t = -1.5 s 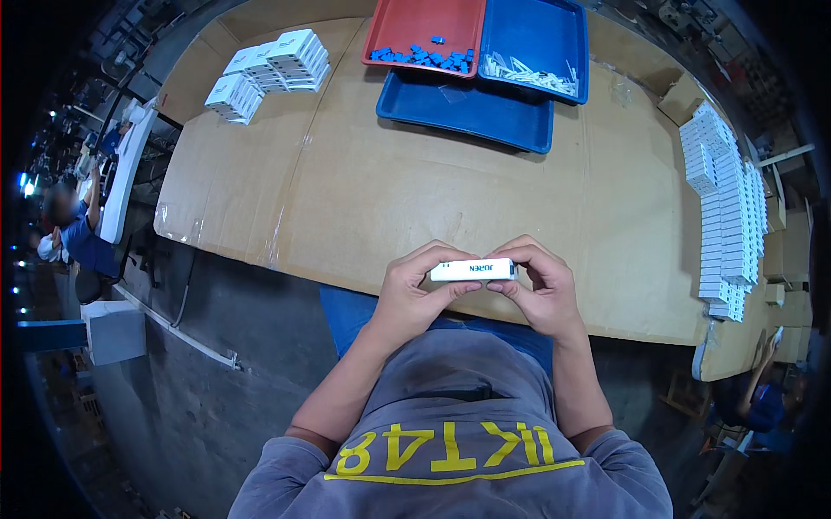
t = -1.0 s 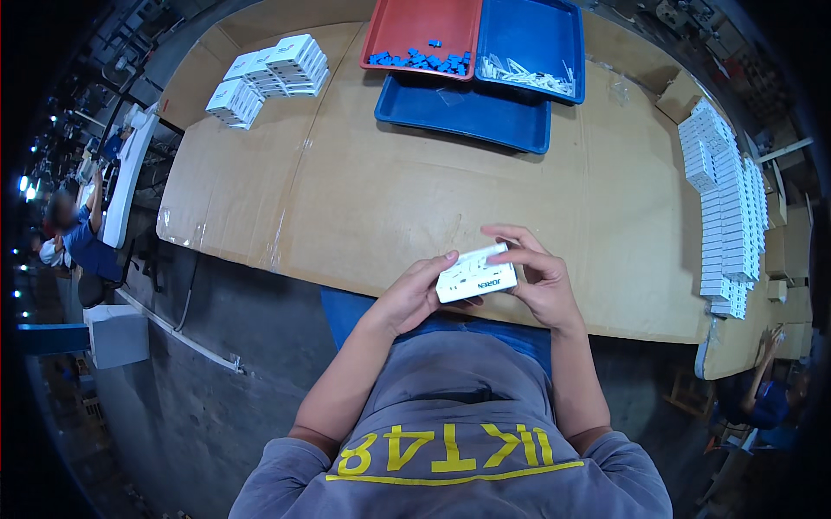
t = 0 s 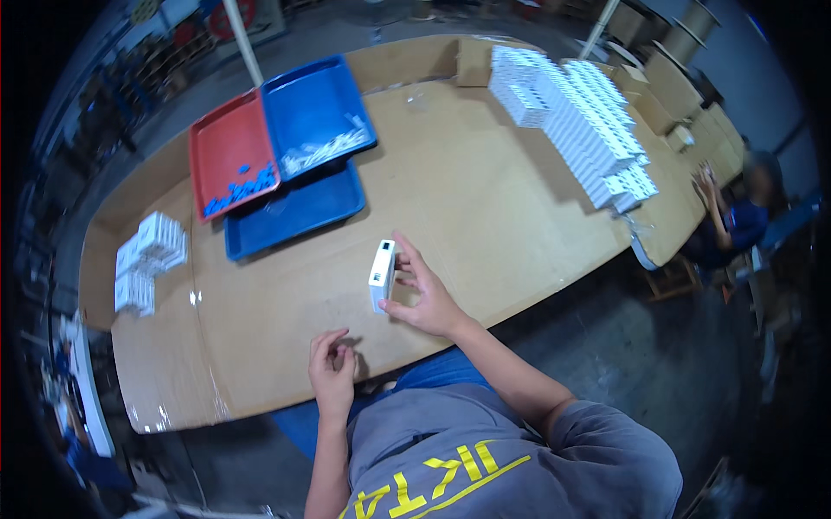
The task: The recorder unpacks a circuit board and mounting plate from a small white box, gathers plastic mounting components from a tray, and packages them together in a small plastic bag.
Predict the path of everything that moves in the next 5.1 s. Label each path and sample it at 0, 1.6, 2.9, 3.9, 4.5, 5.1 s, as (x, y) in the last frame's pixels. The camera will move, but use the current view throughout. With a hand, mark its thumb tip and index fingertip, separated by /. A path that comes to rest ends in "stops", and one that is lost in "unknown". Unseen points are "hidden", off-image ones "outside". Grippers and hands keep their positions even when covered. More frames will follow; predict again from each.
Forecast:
white plastic box with logo: (382, 275) (646, 151) hidden hidden hidden hidden
white plastic box housing: (152, 231) (152, 231) (152, 231) (152, 231) (152, 230) (152, 282)
left hand: (355, 352)/(347, 332) (540, 309)/(526, 269) (537, 295)/(528, 274) (192, 343)/(195, 338) (201, 340)/(205, 338) (186, 347)/(193, 339)
right hand: (382, 306)/(394, 241) (646, 134)/(646, 141) (529, 246)/(525, 235) (188, 220)/(184, 197) (165, 237)/(152, 206) (188, 286)/(148, 269)

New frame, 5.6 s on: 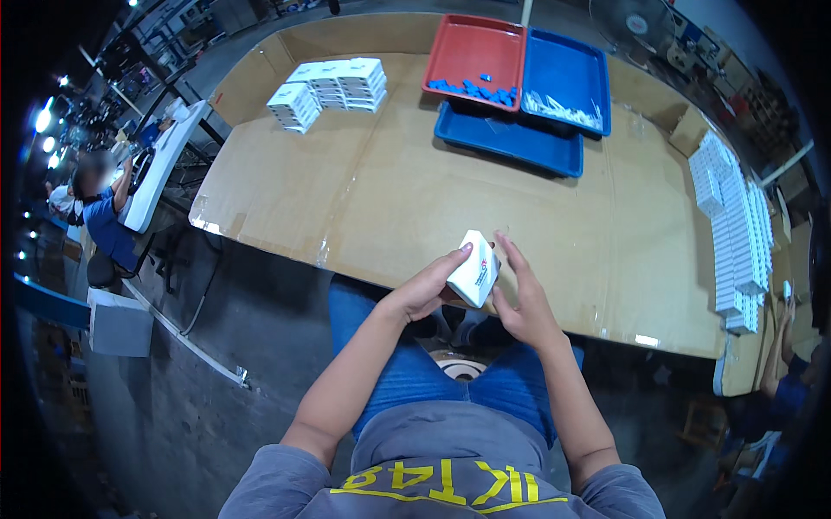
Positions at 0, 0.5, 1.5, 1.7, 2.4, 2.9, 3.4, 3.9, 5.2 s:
white plastic box housing: (473, 269) (496, 298) (485, 300) (484, 300) (468, 286) (464, 295) (472, 293) (459, 303) (469, 319)
flat white square cover plate: hidden (503, 299) (492, 300) (491, 300) (475, 288) (476, 291) (481, 293) (467, 302) (476, 322)
left hand: (472, 249)/(490, 262) (490, 277)/(510, 287) (482, 287)/(498, 296) (478, 288)/(496, 297) (468, 288)/(463, 255) (466, 296)/(464, 262) (482, 319)/(469, 261) (455, 325)/(455, 272) (446, 285)/(488, 289)
right hand: (494, 294)/(498, 244) (482, 322)/(503, 267) (485, 329)/(494, 280) (493, 328)/(494, 277) (471, 319)/(480, 281) (475, 320)/(479, 282) (482, 302)/(477, 281) (459, 319)/(465, 285) (460, 355)/(469, 296)

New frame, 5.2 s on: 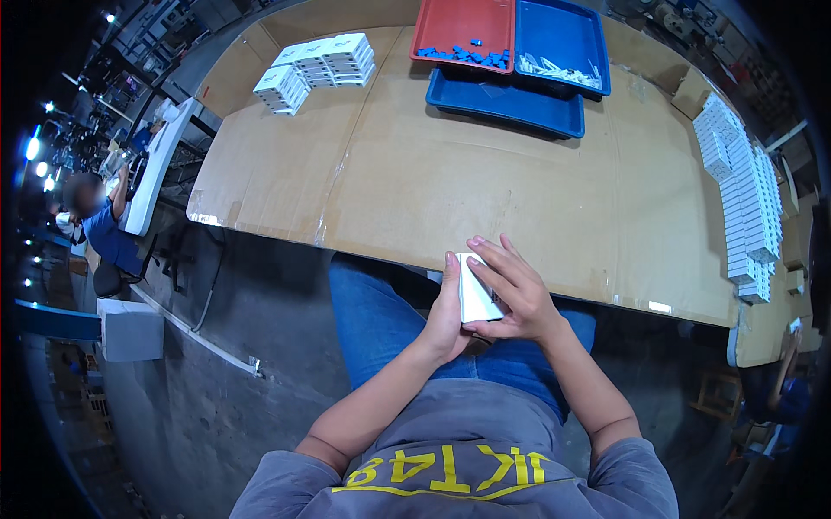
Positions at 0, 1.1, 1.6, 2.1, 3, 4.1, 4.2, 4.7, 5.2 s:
white plastic box housing: (473, 287) (450, 266) (453, 266) (454, 270) (465, 259) (456, 263) (455, 262) (461, 266) (456, 282)
flat white square cover plate: (480, 289) (460, 265) (463, 265) (464, 269) (473, 256) (468, 260) (467, 263) (470, 265) (465, 279)
left hand: (446, 252)/(492, 254) (440, 248)/(473, 249) (446, 252)/(475, 263) (446, 255)/(476, 269) (460, 261)/(454, 222) (446, 273)/(452, 224) (445, 273)/(447, 219) (472, 282)/(448, 225) (459, 300)/(450, 246)
right hand: (466, 326)/(470, 261) (471, 297)/(471, 260) (474, 293)/(473, 260) (476, 295)/(475, 265) (469, 281)/(477, 241) (474, 295)/(475, 257) (482, 284)/(473, 250) (466, 278)/(470, 251) (459, 291)/(467, 253)

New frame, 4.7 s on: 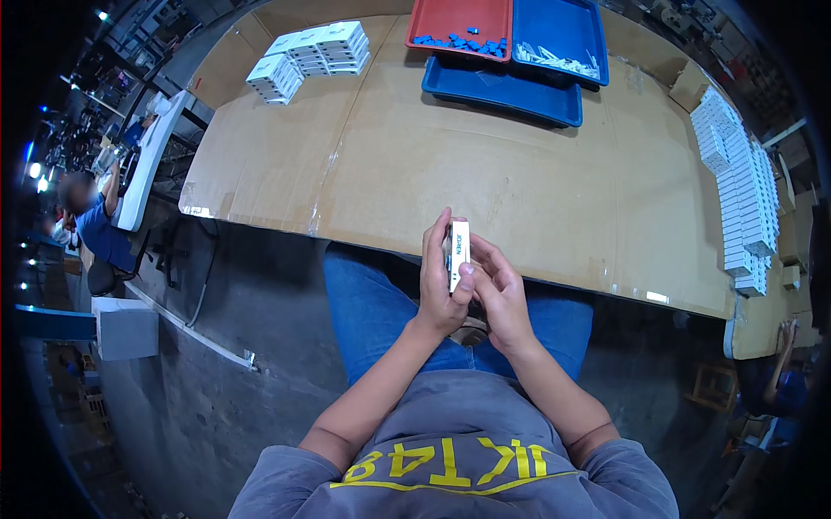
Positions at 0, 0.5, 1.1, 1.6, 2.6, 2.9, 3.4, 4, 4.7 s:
white plastic box housing: (458, 254) (453, 271) (451, 258) (466, 278) (450, 255) (451, 256) (450, 257) (476, 247) (457, 245)
flat white square cover plate: (467, 253) (462, 268) (462, 257) (472, 281) (460, 254) (462, 254) (460, 255) (486, 245) (468, 246)
left hand: (470, 270)/(444, 213) (457, 289)/(447, 234) (473, 298)/(435, 217) (440, 245)/(486, 252) (437, 240)/(471, 241) (442, 242)/(472, 250) (443, 243)/(471, 259) (485, 280)/(460, 205) (442, 247)/(457, 209)
right hand: (463, 267)/(467, 239) (456, 280)/(464, 242) (469, 261)/(458, 243) (457, 317)/(460, 254) (468, 289)/(466, 246) (467, 284)/(473, 246) (473, 280)/(470, 251) (489, 251)/(478, 241) (459, 283)/(472, 247)

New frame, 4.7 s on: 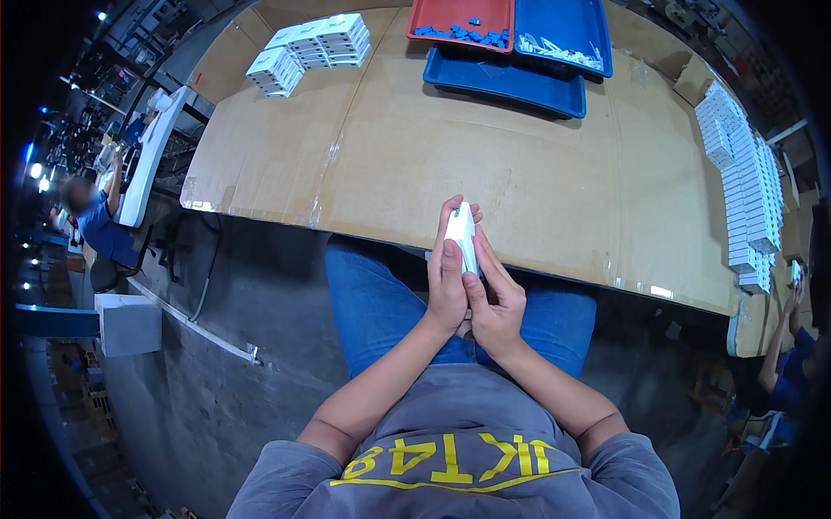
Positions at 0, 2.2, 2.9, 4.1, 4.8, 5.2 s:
white plastic box housing: (460, 236) (447, 264) (471, 267) (455, 243) (457, 248) (462, 243)
flat white square cover plate: (470, 237) (462, 252) (477, 270) (466, 243) stops
left hand: (444, 238)/(460, 199) (435, 284)/(445, 226) (449, 235)/(488, 240) (453, 239)/(474, 239) (453, 241)/(476, 249) (455, 222)/(481, 242)
right hand: (461, 275)/(474, 238) (459, 273)/(457, 244) (462, 302)/(467, 242) (471, 272)/(473, 239) (478, 269)/(475, 242) (494, 243)/(481, 237)

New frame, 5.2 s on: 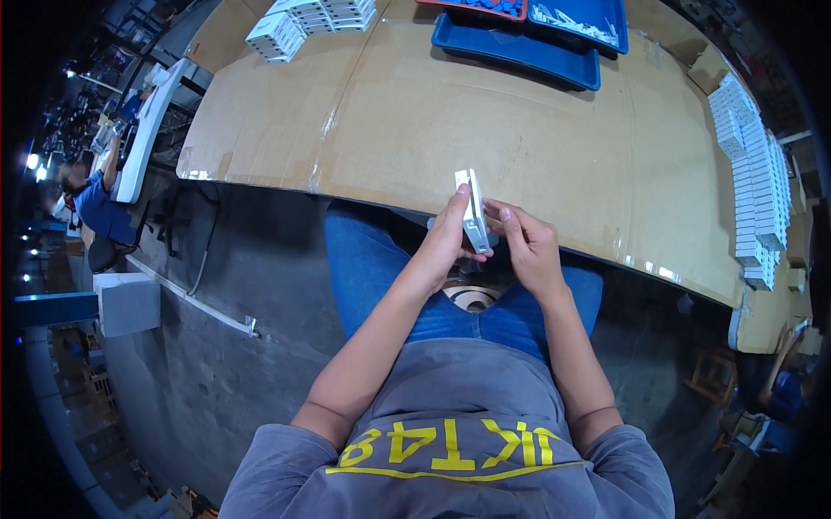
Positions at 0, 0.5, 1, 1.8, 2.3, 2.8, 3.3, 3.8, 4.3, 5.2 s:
white plastic box housing: (470, 210) (488, 208) (469, 199) (456, 216) (466, 189) (472, 156) (472, 130) stops
flat white square cover plate: (479, 209) (497, 206) (480, 204) (481, 212) (525, 189) (528, 184) (528, 142) (528, 152) stops
left hand: (463, 188)/(489, 210) (497, 248)/(472, 163) (447, 210)/(466, 154) (415, 205)/(454, 164) (440, 167)/(460, 145) (473, 208)/(483, 176) (487, 170)/(478, 145) (489, 174)/(471, 149) (484, 172)/(472, 149) (486, 158)/(514, 153)
right hand: (503, 211)/(490, 205) (492, 216)/(494, 187) (471, 241)/(485, 199) (487, 232)/(486, 204) (540, 190)/(547, 167) (539, 209)/(541, 196) (524, 170)/(528, 154) (567, 62)/(570, 58) (556, 51)/(573, 55) (550, 206)/(542, 192)

